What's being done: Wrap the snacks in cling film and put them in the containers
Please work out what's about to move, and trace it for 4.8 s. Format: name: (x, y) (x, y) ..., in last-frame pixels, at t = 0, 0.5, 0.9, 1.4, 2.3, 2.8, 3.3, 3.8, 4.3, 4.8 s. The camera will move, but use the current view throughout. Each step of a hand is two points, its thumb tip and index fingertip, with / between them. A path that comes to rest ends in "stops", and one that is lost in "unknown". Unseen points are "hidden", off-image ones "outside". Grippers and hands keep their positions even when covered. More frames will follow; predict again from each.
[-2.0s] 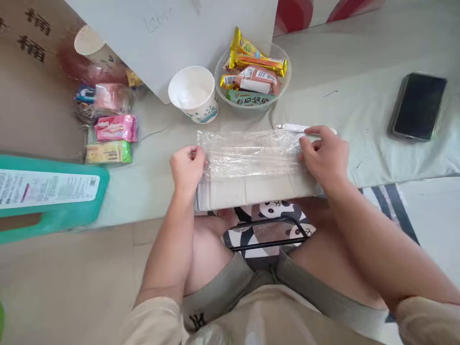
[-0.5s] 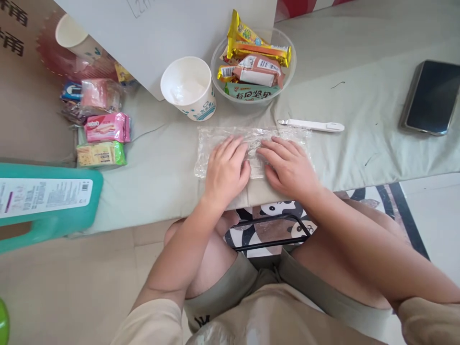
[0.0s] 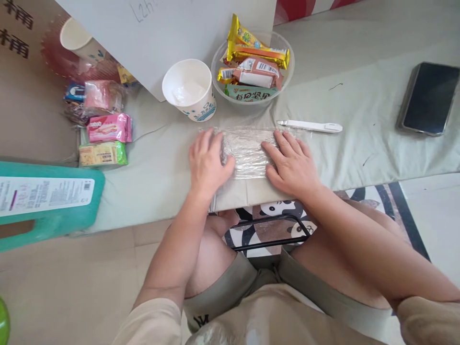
clear cling film sheet: (249, 153) (245, 153) (249, 182) (248, 157) (242, 153) (258, 173) (244, 164) (246, 146) (248, 161) (244, 153)
left hand: (227, 157)/(222, 133) (209, 147)/(203, 125) (224, 169)/(224, 151) (238, 149)/(241, 136) (226, 152)/(222, 148) (229, 158)/(227, 159) (228, 158)/(219, 146) (237, 159)/(237, 148) (231, 150)/(227, 148) (230, 157)/(227, 148)
right hand: (268, 163)/(262, 143) (269, 164)/(262, 146) (251, 169)/(244, 139) (261, 142)/(269, 143) (263, 145)/(268, 146) (261, 154)/(267, 158) (272, 142)/(271, 127) (257, 147)/(257, 133) (265, 148)/(259, 140) (258, 160)/(261, 151)

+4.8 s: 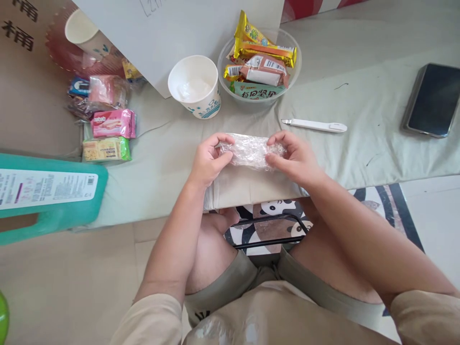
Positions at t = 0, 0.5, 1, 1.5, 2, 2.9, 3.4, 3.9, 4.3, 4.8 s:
clear cling film sheet: (249, 150) (247, 173) (254, 160) (252, 150) (193, 77) hidden hidden hidden hidden hidden
green-edged cracker packet: (106, 149) (106, 149) (106, 149) (106, 149) (106, 149) (109, 143) (114, 141) (145, 156) (178, 146) (178, 146)
clear plastic bowl of snacks: (259, 65) (259, 65) (259, 65) (259, 65) (259, 65) (259, 65) (259, 65) (259, 65) (259, 65) (270, 54)
left hand: (235, 154)/(232, 145) (239, 152)/(238, 132) (252, 155)/(249, 152) (253, 161)/(243, 141) (189, 90)/(189, 77) (139, 145)/(107, 129) (128, 144)/(103, 126) (173, 157)/(171, 142) (221, 139)/(213, 111) (251, 114)/(248, 86)
right hand: (263, 158)/(266, 149) (250, 181)/(257, 178) (259, 156)/(262, 154) (256, 159)/(261, 136) (265, 149)/(265, 137) (250, 158)/(248, 149) (242, 160)/(240, 153) (255, 157)/(251, 149) (275, 124)/(273, 110) (278, 105)/(283, 77)

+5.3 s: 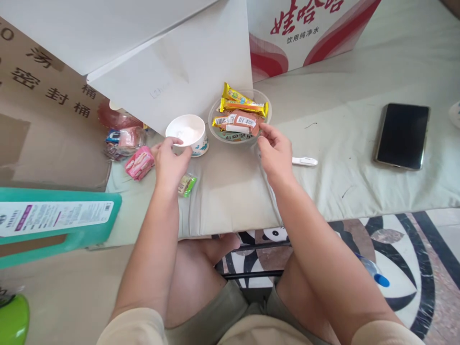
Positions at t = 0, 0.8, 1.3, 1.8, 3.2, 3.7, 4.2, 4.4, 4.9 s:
clear plastic bowl of snacks: (240, 117) (331, 83) (369, 25) outside stops
pink scalloped plastic bowl: (116, 115) (116, 115) hidden hidden (106, 112) (11, 134) (168, 157) (255, 119) (264, 109)
white paper cup with blue print: hidden hidden hidden hidden (112, 107) (28, 123) (177, 151) (265, 115) (269, 107)
left hand: (188, 151)/(183, 143) (298, 107)/(300, 99) (345, 73)/(344, 62) (304, 84)/(306, 77) (116, 171)/(125, 171) (118, 170)/(130, 168) unknown
right hand: (257, 137)/(256, 125) (332, 114)/(341, 104) unknown

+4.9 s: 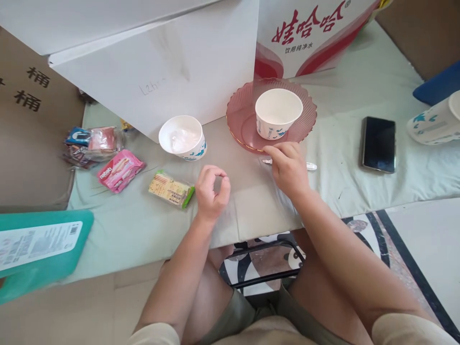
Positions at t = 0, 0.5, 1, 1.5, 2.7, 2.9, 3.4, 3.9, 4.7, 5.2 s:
green-edged cracker packet: (171, 190) (171, 190) (171, 190) (171, 190) (207, 188) (216, 181) (223, 180) (230, 180) (224, 182) (227, 186)
white paper cup with blue print: (277, 114) (290, 106) outside (445, 140) (404, 165) (393, 173) stops
white utility knife: (305, 166) (305, 166) (305, 166) (305, 166) (305, 166) (289, 165) (285, 180) (245, 190) (262, 182) (234, 201)
clear cling film sheet: hidden hidden hidden hidden (207, 188) (216, 181) (223, 180) (230, 182) (224, 182) (229, 188)
left hand: (225, 177)/(227, 181) (229, 174)/(232, 178) (244, 172)/(244, 174) (249, 173)/(249, 176) (182, 184)/(200, 179) (204, 185)/(203, 172) (218, 182)/(210, 168) (236, 193)/(221, 172) (209, 183)/(206, 169) (218, 184)/(219, 168)
right hand: (275, 155)/(260, 152) (281, 135)/(275, 133) (459, 185)/outside (417, 171)/(429, 155) (262, 181)/(257, 179) (280, 179)/(279, 168) (284, 183)/(280, 177) (247, 194)/(244, 205) (258, 184)/(260, 194) (232, 200)/(236, 212)

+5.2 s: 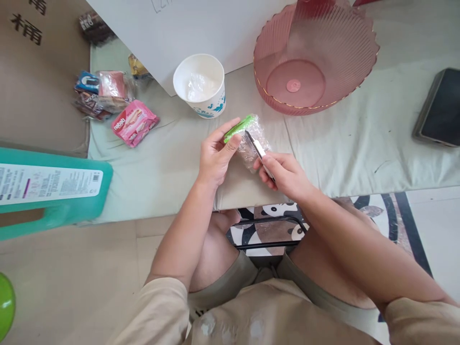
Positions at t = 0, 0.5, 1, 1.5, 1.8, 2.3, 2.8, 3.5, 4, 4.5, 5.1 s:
green-edged cracker packet: (248, 142) (221, 136) (250, 154) (247, 155) (248, 161) (259, 159) (259, 157) (257, 164) stops
white utility knife: (259, 151) (284, 153) (303, 138) (309, 141) stops
clear cling film sheet: (249, 144) (220, 135) (250, 154) (239, 151) (232, 155) (250, 157) (252, 157) (252, 181) (250, 180) (247, 183) (247, 183)
left hand: (240, 133)/(239, 121) (189, 117)/(200, 121) (249, 161)/(246, 145) (219, 136)/(215, 143) (198, 137)/(192, 136) (191, 146)/(198, 139) (220, 149)/(223, 150) (216, 195)/(217, 202) (219, 164)/(219, 163) (183, 133)/(180, 128) (236, 185)/(233, 144)
right hand: (254, 155)/(255, 172) (282, 158)/(282, 172) (304, 144)/(304, 136) (265, 160)/(254, 139) (271, 156)/(260, 158) (317, 148)/(301, 143) (294, 155)/(292, 162) (302, 180)/(301, 196) (296, 173)/(292, 146) (287, 153)/(278, 141) (259, 176)/(250, 150)

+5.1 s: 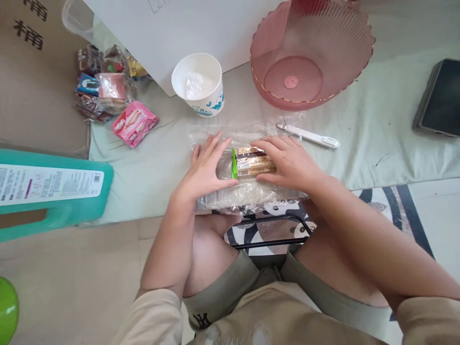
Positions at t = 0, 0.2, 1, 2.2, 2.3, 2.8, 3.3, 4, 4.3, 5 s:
green-edged cracker packet: (254, 161) (256, 162) (251, 165) (294, 76) stops
clear cling film sheet: (248, 180) (248, 180) (248, 180) (248, 180) (248, 180) (248, 180) (232, 169) (236, 187) (238, 187) (242, 183)
left hand: (236, 183)/(233, 141) (235, 185)/(234, 148) (236, 182)/(235, 147) (231, 189)/(232, 147) (231, 190)/(233, 147) (232, 188)/(233, 143) (180, 142)/(186, 137) (209, 183)/(225, 158) (209, 186)/(226, 161) (209, 187)/(227, 164)
right hand: (259, 173)/(249, 146) (261, 172)/(257, 152) (255, 172)/(253, 158) (287, 67)/(293, 35) (326, 92)/(302, 81) (299, 196)/(300, 198) (293, 187)/(299, 192) (258, 155)/(263, 150) (270, 140)/(270, 137) (284, 135)/(280, 128)

